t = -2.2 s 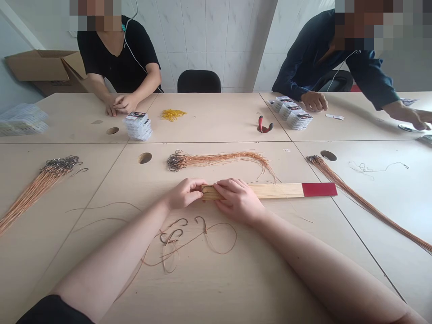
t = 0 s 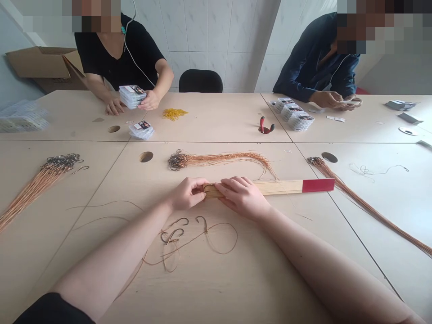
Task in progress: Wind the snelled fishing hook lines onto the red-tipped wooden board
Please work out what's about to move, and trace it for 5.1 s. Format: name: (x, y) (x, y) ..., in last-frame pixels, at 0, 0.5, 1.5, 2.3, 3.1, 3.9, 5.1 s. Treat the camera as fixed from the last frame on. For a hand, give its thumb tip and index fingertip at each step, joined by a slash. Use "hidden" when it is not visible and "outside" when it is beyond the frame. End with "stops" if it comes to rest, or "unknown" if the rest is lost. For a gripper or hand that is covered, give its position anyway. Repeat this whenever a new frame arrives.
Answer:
red-tipped wooden board: (269, 188) (270, 175) (271, 181) (270, 188) (270, 189) (272, 194) (282, 207)
snelled fishing hook with copper-coloured line: (213, 185) (214, 194) (215, 185) (213, 186) (214, 185) (214, 186) (215, 189)
left hand: (206, 196)/(213, 193) (205, 201)/(215, 196) (208, 195)/(209, 196) (206, 196)/(205, 199) (207, 194)/(205, 200) stops
right hand: (224, 196)/(216, 187) (229, 195)/(219, 194) (228, 192)/(219, 184) (225, 199)/(217, 185) (223, 200)/(216, 185) (223, 202)/(215, 186) (224, 203)/(218, 199)

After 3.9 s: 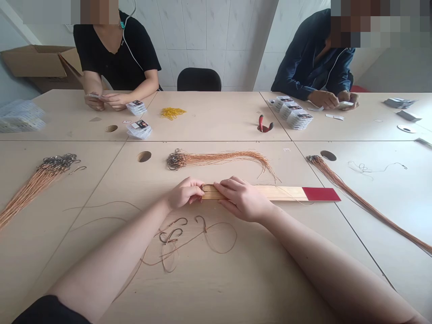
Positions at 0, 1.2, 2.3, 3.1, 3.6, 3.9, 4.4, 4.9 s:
red-tipped wooden board: (270, 193) (280, 206) (274, 204) stops
right hand: (221, 201)/(213, 186) (222, 202)/(216, 198) (219, 204)/(213, 190) stops

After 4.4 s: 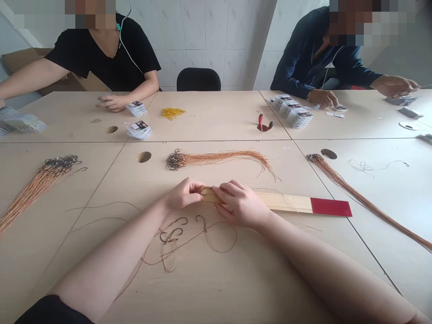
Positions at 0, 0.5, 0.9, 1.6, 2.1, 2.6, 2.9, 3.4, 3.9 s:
red-tipped wooden board: (274, 202) (274, 202) (273, 200) (272, 190) (271, 175) (272, 172) (272, 170) (271, 186) (290, 208)
snelled fishing hook with copper-coloured line: (211, 187) (210, 187) (210, 185) (210, 190) (214, 199) (214, 196) (213, 191) (214, 182) (218, 194)
left hand: (203, 199)/(200, 200) (204, 196)/(201, 199) (203, 194)/(202, 199) (201, 203)/(194, 203) (204, 209)/(192, 208) (205, 207)/(193, 207) (205, 203)/(196, 205) (209, 192)/(207, 199) (211, 194)/(208, 196)
right hand: (220, 204)/(213, 190) (220, 203)/(213, 190) (217, 204)/(213, 188) (221, 203)/(214, 192) (229, 200)/(219, 201) (228, 199)/(217, 199) (228, 196)/(215, 192) (225, 199)/(215, 184) (226, 200)/(237, 210)

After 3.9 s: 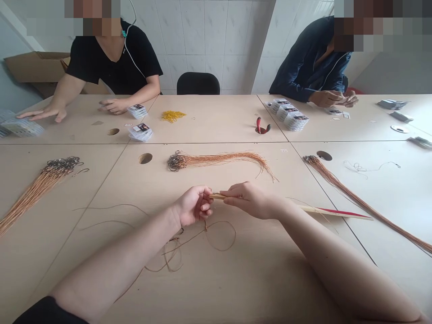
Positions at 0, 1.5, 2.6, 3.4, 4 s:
red-tipped wooden board: (287, 206) (271, 190) (263, 195) (269, 195) (269, 194)
snelled fishing hook with copper-coloured line: (219, 193) (215, 184) (213, 185) stops
left hand: (211, 194)/(209, 196) (209, 191)/(211, 199) (194, 182)/(204, 182) (209, 199)/(212, 186) (203, 195)/(208, 186)
right hand: (226, 199)/(237, 209) (222, 198)/(217, 183) (229, 207)/(215, 187) (219, 198)/(212, 186) (220, 198)/(211, 192)

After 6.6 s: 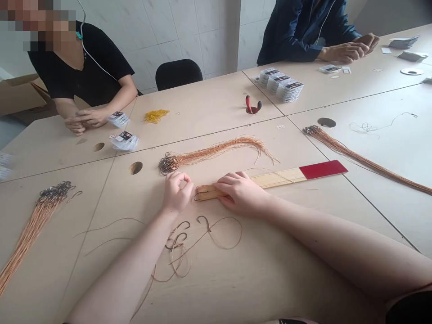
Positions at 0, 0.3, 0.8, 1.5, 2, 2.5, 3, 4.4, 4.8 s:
snelled fishing hook with copper-coloured line: (208, 192) (205, 195) (203, 199) (201, 200) (199, 202) (199, 200) (207, 188) (179, 168) (171, 162)
left hand: (189, 183)/(189, 187) (190, 182)/(190, 187) (191, 181)/(191, 186) (191, 181)/(192, 186) (191, 181)/(191, 186) (191, 181)/(192, 186) (193, 185)/(195, 187) (172, 169)/(173, 170) (154, 165)/(158, 162)
right hand: (224, 195)/(216, 191) (220, 205)/(210, 201) (219, 206)/(207, 206) (216, 211)/(200, 207) (215, 211)/(201, 207) (215, 208)/(202, 208) (219, 204)/(207, 194) (220, 198)/(209, 190) (247, 151)/(241, 145)

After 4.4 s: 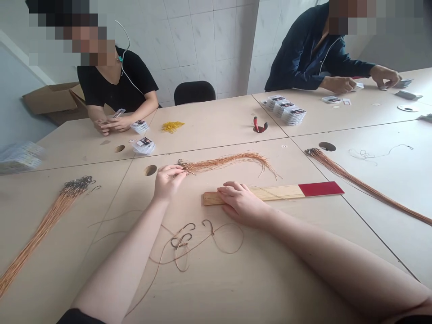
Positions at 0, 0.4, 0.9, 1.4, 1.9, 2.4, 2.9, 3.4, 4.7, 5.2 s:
snelled fishing hook with copper-coloured line: (192, 173) (186, 167) (205, 173) (208, 172) (207, 173) (206, 174) (207, 173) (202, 175) stops
left hand: (186, 173)/(187, 174) (170, 168)/(174, 166) (195, 181)/(196, 174) (203, 188)/(202, 171) (203, 189)/(204, 176) (203, 188)/(203, 179) (203, 187)/(204, 172) (194, 178)/(193, 169) (193, 181)/(194, 171) (194, 179)/(198, 177)
right hand: (226, 204)/(217, 196) (254, 164)/(249, 159) (254, 163)/(251, 158) (253, 165)/(250, 159) (258, 161)/(261, 147) (258, 162)/(262, 146) (256, 164)/(252, 163) (218, 169)/(218, 167) (206, 173)/(206, 176) (203, 174)/(204, 176)

